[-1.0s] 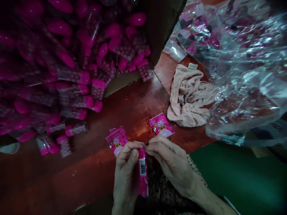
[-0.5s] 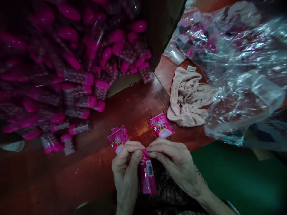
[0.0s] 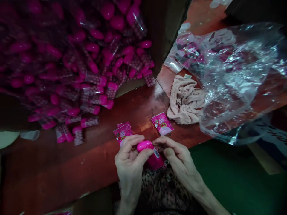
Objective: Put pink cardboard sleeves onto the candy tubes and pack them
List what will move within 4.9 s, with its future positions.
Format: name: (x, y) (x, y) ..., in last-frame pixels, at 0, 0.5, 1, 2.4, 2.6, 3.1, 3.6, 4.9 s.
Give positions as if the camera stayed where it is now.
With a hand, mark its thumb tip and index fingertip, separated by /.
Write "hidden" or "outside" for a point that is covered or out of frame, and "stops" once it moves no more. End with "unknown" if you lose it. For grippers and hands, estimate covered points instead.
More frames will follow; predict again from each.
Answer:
clear candy tube with pink cap: (149, 152) (150, 166) (144, 170) (134, 161) (143, 168) (144, 166) (141, 166) (137, 156)
pink printed sleeve: (154, 159) (151, 176) (143, 180) (138, 169) (144, 175) (143, 169) (140, 170) (137, 164)
left hand: (151, 148)/(145, 140) (148, 165)/(146, 157) (140, 167)/(141, 163) (136, 155)/(139, 152) (151, 162)/(150, 158) (155, 168)/(152, 165) (149, 171)/(149, 167) (124, 152)/(137, 146)
right hand: (157, 146)/(152, 148) (152, 165)/(142, 164) (143, 173)/(136, 170) (149, 164)/(139, 150) (143, 162)/(135, 152) (144, 157)/(143, 164) (141, 157)/(138, 165) (135, 157)/(126, 148)

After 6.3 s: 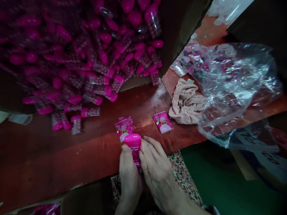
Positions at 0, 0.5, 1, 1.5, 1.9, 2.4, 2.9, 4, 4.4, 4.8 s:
clear candy tube with pink cap: (134, 148) (148, 150) (152, 142) (145, 145) (150, 151) (151, 141) (148, 143) (151, 134) (149, 132) (161, 123)
pink printed sleeve: (135, 153) (147, 155) (148, 155) (144, 151) (149, 157) (150, 148) (148, 149) (144, 156) (143, 152) (138, 140)
left hand: (127, 143)/(139, 146) (152, 150)/(153, 154) (148, 151)/(153, 154) (141, 142)/(148, 142) (146, 145)/(151, 150) (151, 145)/(156, 145) (151, 144)/(156, 143) (149, 156)/(149, 159) (143, 144)/(148, 144) (134, 134)/(143, 136)
right hand: (143, 153)/(134, 145) (152, 140)/(143, 142) (156, 130)/(150, 133) (148, 139)/(141, 129) (151, 151)/(145, 136) (156, 132)/(149, 126) (152, 132)/(146, 130) (156, 126)/(150, 124) (152, 122)/(148, 120) (160, 119)/(161, 110)

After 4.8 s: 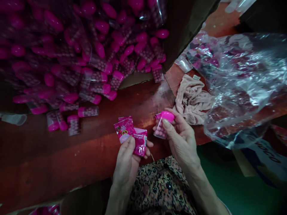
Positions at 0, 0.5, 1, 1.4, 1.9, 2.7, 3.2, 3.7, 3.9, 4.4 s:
clear candy tube with pink cap: (164, 125) (147, 160) (145, 156) (149, 147) (150, 144) (152, 140) (154, 141) (154, 141) (152, 139) (158, 133)
pink printed sleeve: (139, 143) (132, 128) (137, 128) (135, 129) (140, 128) (142, 125) (144, 125) (144, 126) (144, 124) (135, 121)
left hand: (134, 136)/(144, 138) (125, 125)/(133, 120) (128, 126)/(140, 124) (128, 127)/(137, 123) (133, 126)/(140, 125) (145, 125)/(148, 123) (149, 128)/(153, 125) (148, 125)/(158, 129) (146, 124)/(156, 127) (131, 122)/(148, 121)
right hand: (163, 121)/(164, 110) (143, 157)/(139, 141) (143, 154)/(139, 135) (147, 144)/(147, 134) (147, 142)/(150, 135) (151, 139)/(149, 132) (153, 141)/(151, 133) (152, 142)/(150, 136) (154, 139)/(148, 137) (158, 134)/(152, 131)

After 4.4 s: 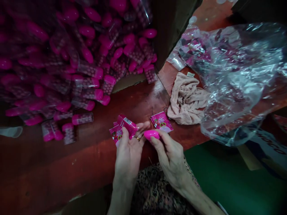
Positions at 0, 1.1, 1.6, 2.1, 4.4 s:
clear candy tube with pink cap: (152, 137) hidden (148, 128) hidden (159, 151)
pink printed sleeve: (128, 126) (133, 133) (131, 138) (131, 135) (117, 152)
left hand: (125, 127)/(141, 125) (128, 129)/(133, 125) (123, 131)/(118, 132) (126, 132)/(126, 135) (112, 150)/(113, 159)
right hand: (152, 138)/(146, 135) (144, 130)/(138, 128) (145, 133)/(138, 132) (149, 133)/(139, 134) (172, 164)/(170, 145)

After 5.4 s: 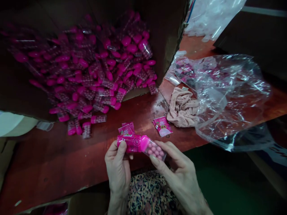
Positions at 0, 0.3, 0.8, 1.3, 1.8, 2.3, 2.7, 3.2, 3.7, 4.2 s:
clear candy tube with pink cap: (153, 149) (153, 150) (153, 146) (151, 148) (153, 148) (150, 143) (154, 142) (155, 143) (154, 140) (151, 144)
pink printed sleeve: (130, 143) (131, 144) (133, 139) (135, 136) (137, 135) (128, 131) (135, 133) (139, 130) stops
left hand: (125, 141)/(126, 142) (127, 140)/(127, 142) (129, 137)/(124, 131) (138, 136)/(136, 133) (140, 137)/(143, 136) (128, 133)/(135, 130) (135, 134)/(142, 133) (142, 133)/(149, 134) (146, 135)/(151, 133) (143, 139)/(147, 139)
right hand: (154, 155)/(153, 143) (155, 158)/(153, 145) (154, 153)/(152, 141) (152, 156)/(152, 142) (151, 155)/(152, 142) (156, 151)/(152, 140) (156, 152)/(152, 141) (153, 151)/(151, 142) (155, 147)/(153, 140) (150, 149)/(150, 131)

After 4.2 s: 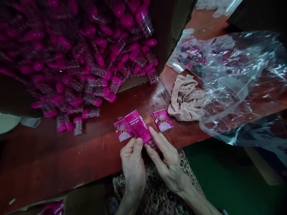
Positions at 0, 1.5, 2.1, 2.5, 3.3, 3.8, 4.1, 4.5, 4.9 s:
clear candy tube with pink cap: (150, 142) (146, 146) (146, 144) (149, 143) (149, 144) (147, 144) (149, 142) (148, 143) (145, 140)
pink printed sleeve: (138, 127) (132, 135) (133, 133) (135, 130) (134, 130) (135, 129) (136, 126) (136, 128) (132, 126)
left hand: (140, 137)/(145, 137) (127, 131)/(133, 133) (134, 133)/(136, 136) (138, 134)/(140, 134) (141, 133)/(144, 130) (139, 133)/(144, 132) (140, 134)/(145, 133) (139, 135)/(145, 136) (134, 134)/(137, 132)
right hand: (149, 147)/(149, 128) (147, 153)/(144, 131) (146, 150)/(144, 132) (148, 150)/(150, 131) (148, 150)/(147, 128) (145, 150)/(150, 127) (146, 147)/(151, 126) (146, 147)/(150, 128) (143, 144)/(142, 126)

